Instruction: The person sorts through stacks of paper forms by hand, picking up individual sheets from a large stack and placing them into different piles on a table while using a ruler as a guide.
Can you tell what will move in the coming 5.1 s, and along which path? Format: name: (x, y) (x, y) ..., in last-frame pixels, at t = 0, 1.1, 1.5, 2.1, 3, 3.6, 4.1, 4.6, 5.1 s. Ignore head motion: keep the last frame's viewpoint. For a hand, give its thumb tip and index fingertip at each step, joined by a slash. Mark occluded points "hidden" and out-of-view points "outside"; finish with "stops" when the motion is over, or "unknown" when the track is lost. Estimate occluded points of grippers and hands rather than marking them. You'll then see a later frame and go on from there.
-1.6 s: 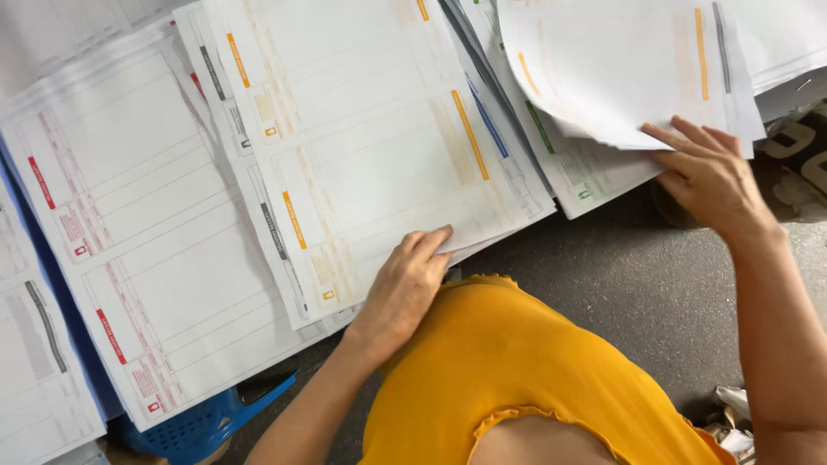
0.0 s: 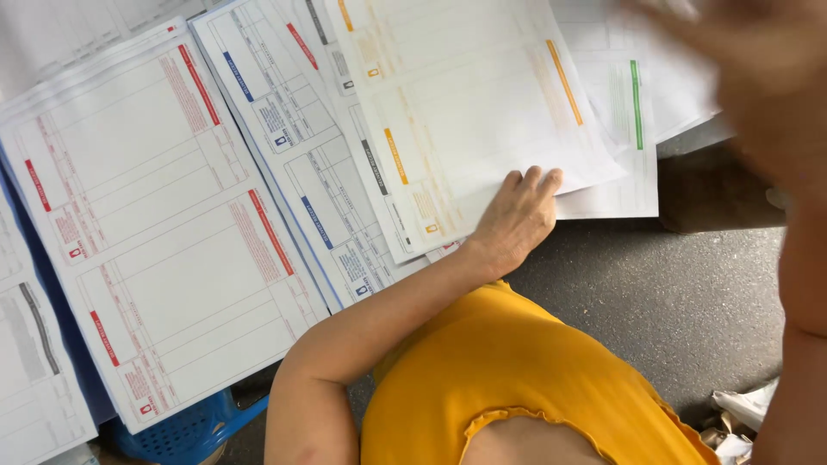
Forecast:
bundle of collated paper forms: hidden hidden (452, 110) (413, 79) (357, 54) (589, 21) (765, 15) outside hidden
green-printed form sheet: (610, 123) (610, 123) (610, 123) (610, 123) (610, 123) (610, 123) (596, 88) (594, 61) (501, 126)
left hand: (534, 216)/(529, 203) (286, 62)/(193, 48) (176, 83)/(208, 65) (186, 85)/(99, 29) (132, 108)/(8, 83) (432, 145)/(453, 124) (605, 209)/(604, 174) (623, 185)/(629, 138) (374, 264)/(371, 233)

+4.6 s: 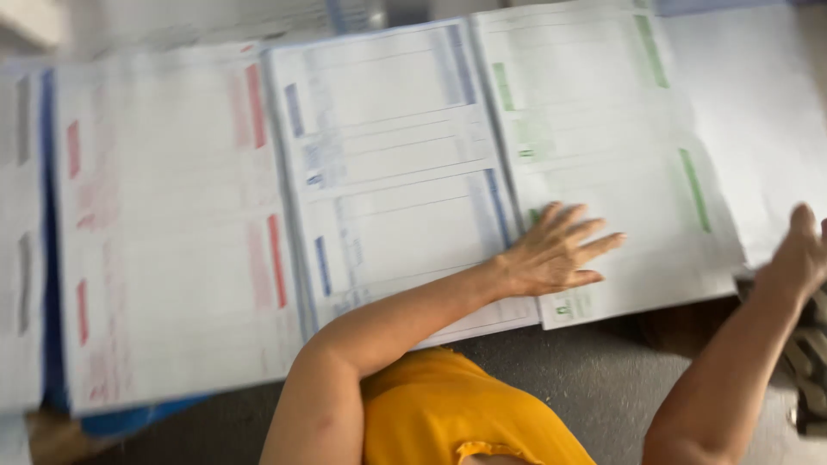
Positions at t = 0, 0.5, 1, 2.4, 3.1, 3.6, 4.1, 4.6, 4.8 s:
green-printed form sheet: (605, 161) (486, 196) hidden hidden hidden hidden hidden hidden hidden
orange-printed form set: hidden outside outside outside (15, 207) (39, 221) (161, 241) (228, 211) (237, 223)
left hand: (601, 283)/(620, 241) (336, 278)/(342, 250) outside outside outside outside outside outside outside
right hand: (788, 216)/outside (396, 277)/(380, 246) outside/(1, 331) unknown

